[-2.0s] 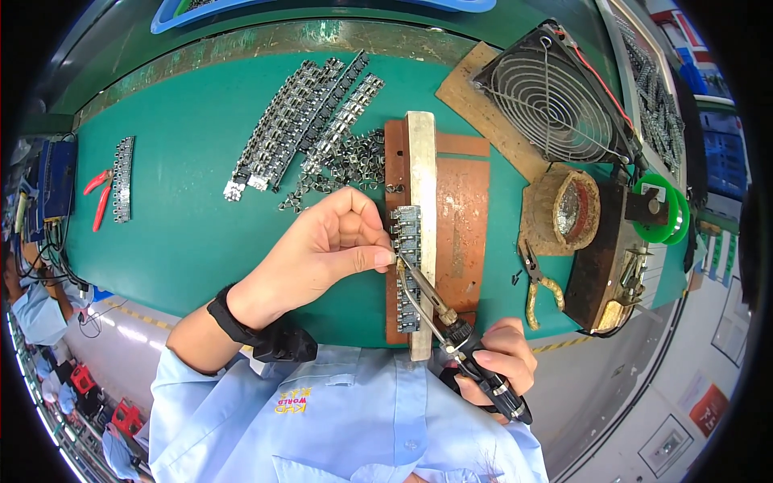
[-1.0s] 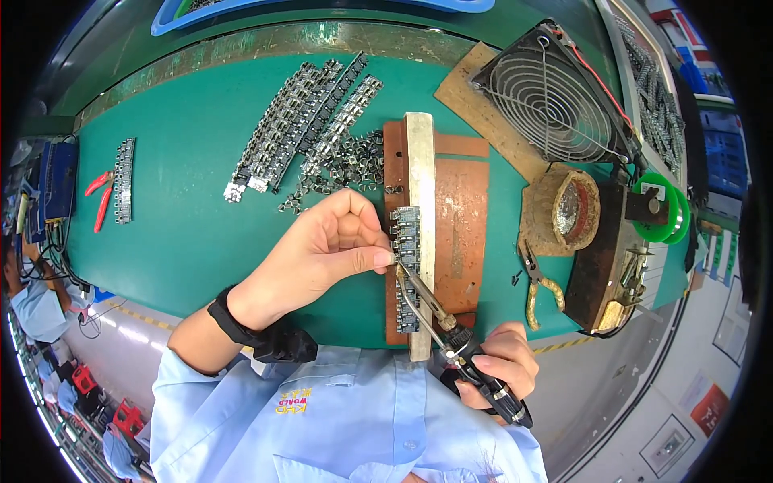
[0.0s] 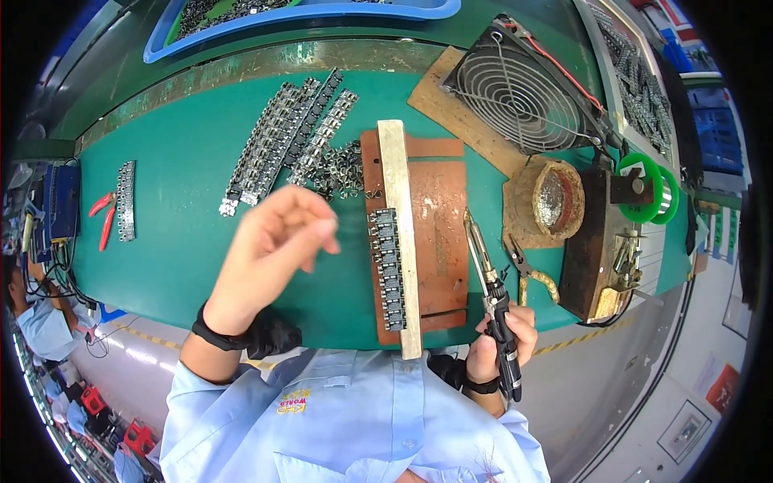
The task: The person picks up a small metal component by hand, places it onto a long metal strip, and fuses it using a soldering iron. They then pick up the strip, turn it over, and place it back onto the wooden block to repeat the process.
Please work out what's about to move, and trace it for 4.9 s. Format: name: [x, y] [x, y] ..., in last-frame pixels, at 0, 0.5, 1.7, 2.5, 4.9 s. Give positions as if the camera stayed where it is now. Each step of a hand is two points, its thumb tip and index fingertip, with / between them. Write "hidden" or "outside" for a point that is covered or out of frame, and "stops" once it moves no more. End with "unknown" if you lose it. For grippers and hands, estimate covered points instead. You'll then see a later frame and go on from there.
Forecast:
black-handled soldering iron: [495, 299] [493, 300] [486, 299] [489, 302] [453, 345]
small metal component: hidden [293, 223] [374, 273] [378, 273] [382, 272]
left hand: [334, 234]/[332, 226] [287, 225]/[284, 216] [364, 277]/[359, 257] [369, 275]/[363, 264] [374, 274]/[365, 248]
right hand: [478, 341]/[508, 315] [477, 340]/[505, 314] [469, 341]/[498, 315] [473, 345]/[504, 319] [446, 385]/[470, 363]

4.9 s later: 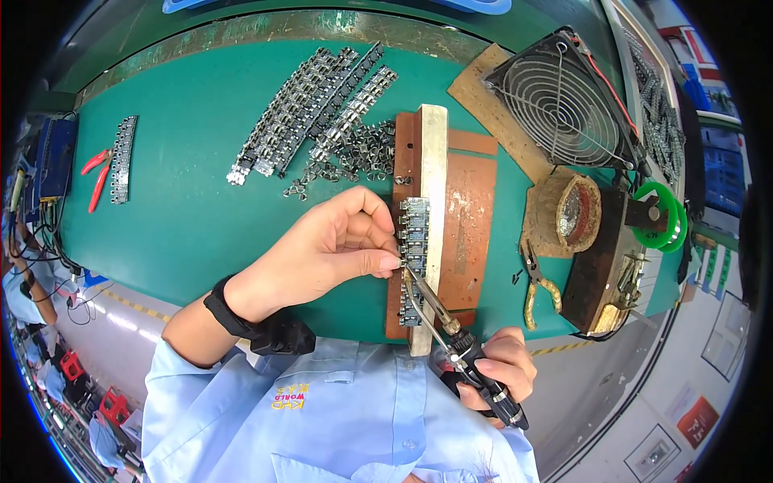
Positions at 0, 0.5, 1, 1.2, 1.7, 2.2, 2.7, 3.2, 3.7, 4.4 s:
black-handled soldering iron: [463, 344] [461, 345] [545, 322] [557, 301] [506, 292] [501, 293] [500, 297] [498, 294] [499, 295] [463, 353]
small metal component: hidden hidden hidden hidden hidden [313, 198] [393, 274] stops
right hand: [450, 384]/[479, 364] [448, 385]/[477, 364] [511, 353]/[543, 330] [536, 319]/[561, 312] [483, 326]/[514, 307] [480, 330]/[512, 309] [477, 332]/[511, 312] [475, 335]/[511, 312] [476, 335]/[509, 311] [451, 388]/[481, 372]

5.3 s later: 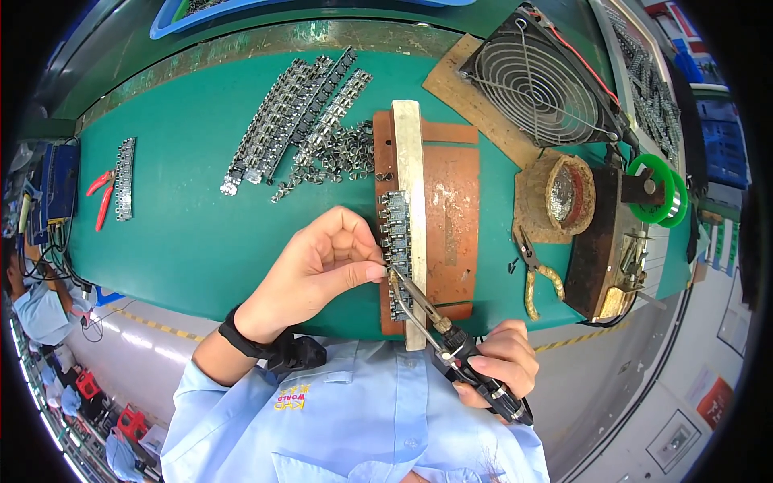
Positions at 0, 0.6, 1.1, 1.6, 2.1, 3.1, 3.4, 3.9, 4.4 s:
black-handled soldering iron: [455, 344] [454, 347] [454, 347] [497, 301] [489, 296] stops
small metal component: hidden hidden hidden hidden hidden [364, 279] [376, 276] [384, 279] [384, 280]
left hand: [376, 270]/[370, 247] [376, 269]/[370, 247] [375, 268]/[370, 246] [376, 269]/[371, 248] [277, 209]/[276, 205] [358, 285]/[360, 276] [369, 283]/[369, 274] [377, 280]/[371, 257] [378, 282]/[371, 260]
right hand: [449, 379]/[475, 360] [449, 382]/[474, 364] [448, 382]/[472, 364] [481, 344]/[512, 318] [478, 337]/[504, 311] [471, 333]/[500, 311] stops

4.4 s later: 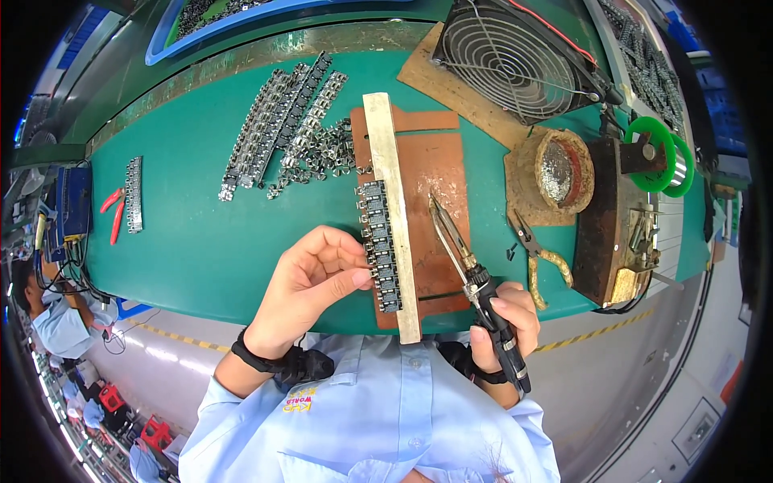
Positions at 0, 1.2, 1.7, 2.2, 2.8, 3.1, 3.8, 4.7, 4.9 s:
black-handled soldering iron: [478, 286] [452, 343] [454, 342] [457, 345] [455, 345] [454, 344] [494, 285] stops
small metal component: hidden hidden hidden hidden hidden hidden hidden [340, 279] [371, 287]
right hand: [465, 325]/[496, 299] [450, 381]/[471, 359] [452, 385]/[474, 355] [456, 386]/[477, 360] [453, 383]/[474, 359] [453, 383]/[474, 359] [489, 338]/[513, 298] [483, 330]/[506, 294] [486, 330]/[507, 292]

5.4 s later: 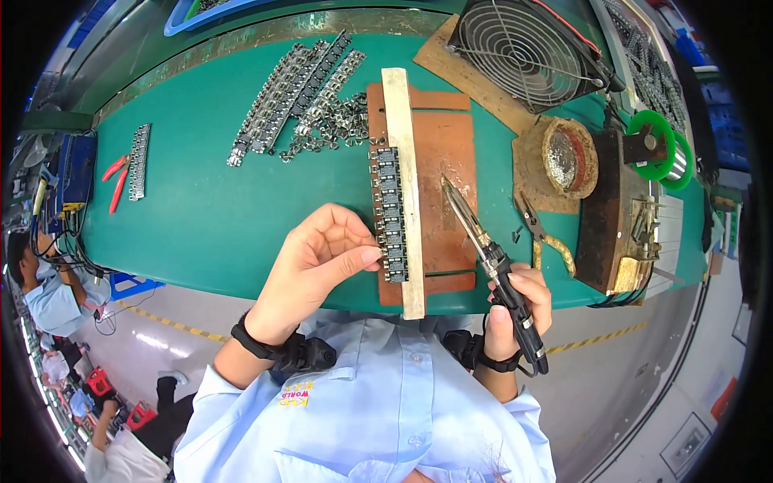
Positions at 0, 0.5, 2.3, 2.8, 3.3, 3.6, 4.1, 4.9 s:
black-handled soldering iron: [495, 264] [497, 268] [455, 335] [454, 333] [569, 258] [520, 247] [514, 244] [514, 246]
small metal component: hidden hidden hidden hidden hidden hidden [290, 162] [308, 187]
right hand: [489, 306]/[512, 275] [489, 315]/[514, 283] [451, 380]/[479, 348] [451, 376]/[477, 346] [545, 279]/[579, 263] [497, 289]/[532, 262] [498, 286]/[527, 255] [499, 283]/[526, 255]

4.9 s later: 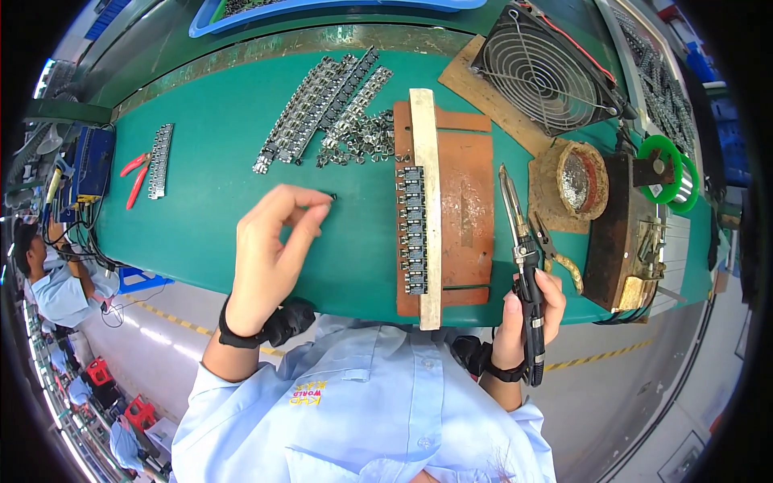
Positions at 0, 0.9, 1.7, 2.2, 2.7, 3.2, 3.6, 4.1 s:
black-handled soldering iron: [525, 262] [521, 262] [506, 335] [469, 353] stops
small metal component: [332, 198] [399, 280] stops
left hand: [324, 216]/[322, 206] [390, 277]/[387, 259] [392, 280]/[393, 250] stops
right hand: [510, 297]/[537, 271] [503, 297]/[531, 270] [485, 376]/[521, 352] [461, 388]/[486, 368] [461, 385]/[484, 366] [458, 393]/[485, 367] [463, 388]/[486, 369] [462, 387]/[484, 367]

